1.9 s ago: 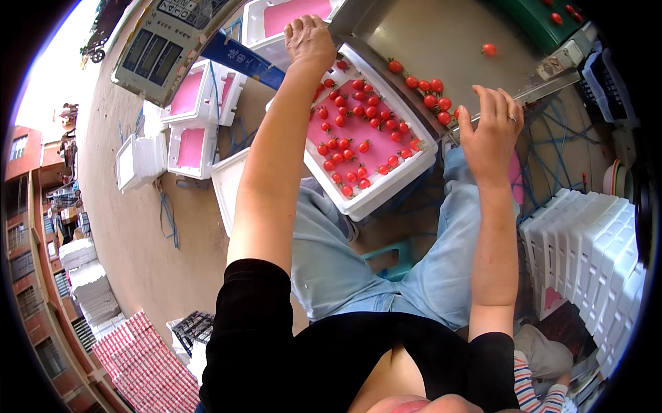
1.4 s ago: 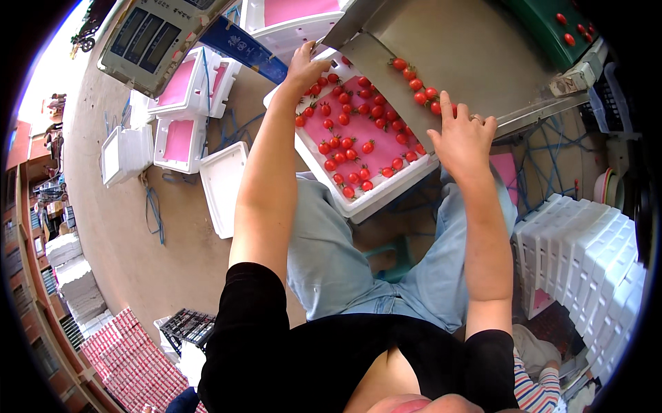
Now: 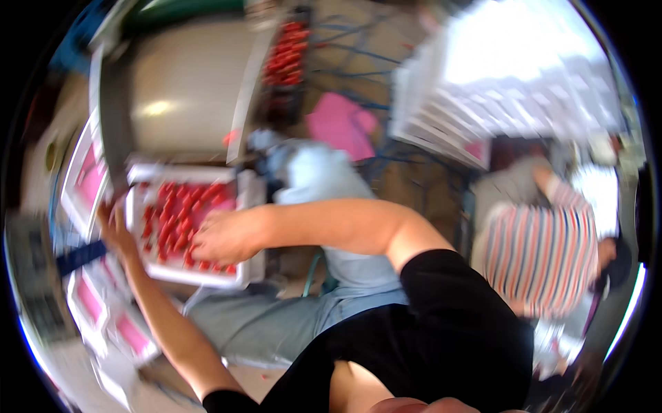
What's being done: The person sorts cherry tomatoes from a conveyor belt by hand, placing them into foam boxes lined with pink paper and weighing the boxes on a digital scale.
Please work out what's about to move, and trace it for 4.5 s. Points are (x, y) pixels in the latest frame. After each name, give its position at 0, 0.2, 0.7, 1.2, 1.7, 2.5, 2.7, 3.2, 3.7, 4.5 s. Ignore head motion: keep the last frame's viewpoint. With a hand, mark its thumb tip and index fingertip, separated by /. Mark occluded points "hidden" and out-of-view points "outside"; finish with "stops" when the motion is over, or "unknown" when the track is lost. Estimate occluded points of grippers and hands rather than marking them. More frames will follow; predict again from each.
left hand: (117, 206)/(106, 198) (148, 227)/(142, 216) (163, 246)/(160, 233) (170, 249)/(166, 236) (148, 243)/(145, 236) (197, 244)/(201, 240) (197, 239)/(197, 231) (199, 242)/(210, 249) (183, 230)/(165, 222) (246, 229)/(231, 208)
right hand: (221, 260)/(206, 254) (302, 200)/(289, 188) (477, 208)/(475, 204) (449, 198)/(449, 198) (446, 193)/(445, 190) (271, 257)/(268, 250) (270, 251)/(269, 244) (273, 251)/(272, 245) (288, 246)/(288, 242) (301, 253)/(295, 247)

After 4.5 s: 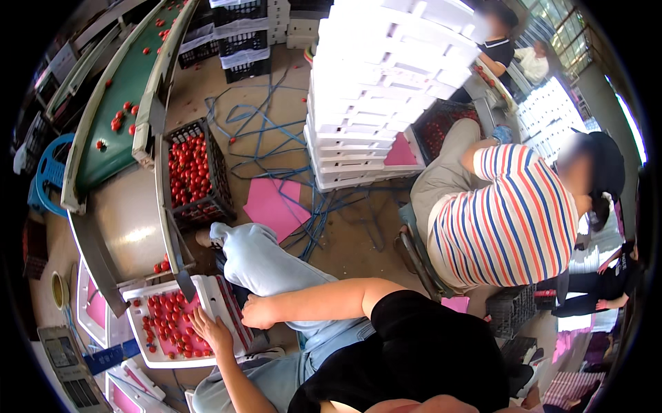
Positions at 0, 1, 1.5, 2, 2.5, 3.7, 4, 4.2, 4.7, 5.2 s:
left hand: (216, 320)/(198, 307) (192, 356)/(174, 345) (189, 353)/(172, 339) (197, 364)/(179, 350) (176, 359)/(161, 350) (165, 343)/(144, 343) (172, 360)/(164, 358) (178, 358)/(172, 359) (174, 350)/(161, 353) (182, 335)/(168, 332)
right hand: (262, 324)/(257, 321) (218, 244)/(216, 242) (226, 240)/(226, 239) (222, 237)/(222, 237) (232, 224)/(233, 228) (228, 337)/(211, 328) (228, 342)/(204, 341) (228, 339)/(208, 337) (228, 350)/(223, 347) (268, 359)/(263, 358)

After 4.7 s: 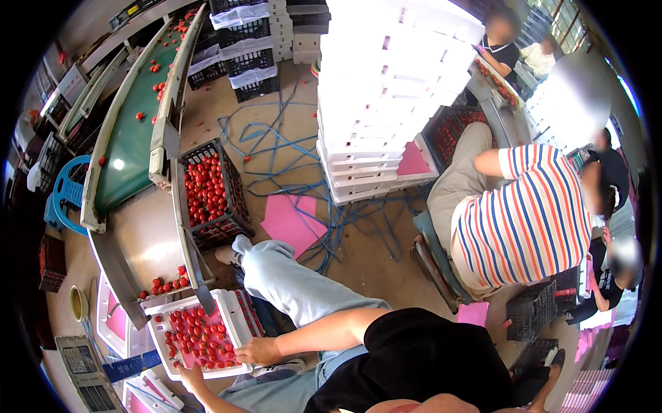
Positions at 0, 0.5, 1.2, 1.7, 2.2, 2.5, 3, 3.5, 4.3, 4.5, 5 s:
left hand: (196, 361)/(182, 364) (204, 346)/(190, 344) (215, 340)/(200, 338) (219, 340)/(205, 339) (202, 341)/(184, 335) (146, 314)/(127, 305) (149, 339)/(135, 332) (165, 331)/(151, 324) (136, 324)/(131, 316) (197, 328)/(175, 321) (222, 348)/(211, 336)
right hand: (249, 360)/(245, 358) (290, 368)/(285, 367) (308, 359)/(301, 354) (307, 355)/(302, 354) (277, 371)/(266, 369) (180, 249)/(176, 249) (201, 280)/(190, 273) (171, 309)/(152, 293) (242, 347)/(238, 349) (249, 355)/(245, 355) (262, 360)/(258, 357)

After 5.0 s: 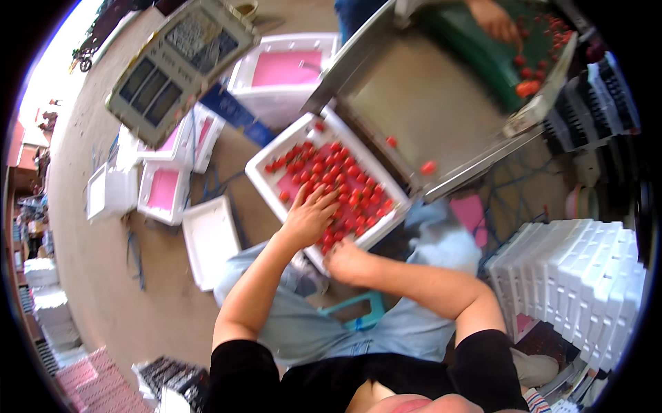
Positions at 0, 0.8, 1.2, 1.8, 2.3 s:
left hand: (328, 221)/(337, 203) (326, 208)/(322, 199) (287, 173)/(283, 166) (283, 180)/(295, 169) (277, 180)/(287, 165)
right hand: (336, 270)/(335, 263) (344, 234)/(346, 229) (342, 248)/(345, 236) (348, 246)/(336, 223) (339, 263)/(333, 251)

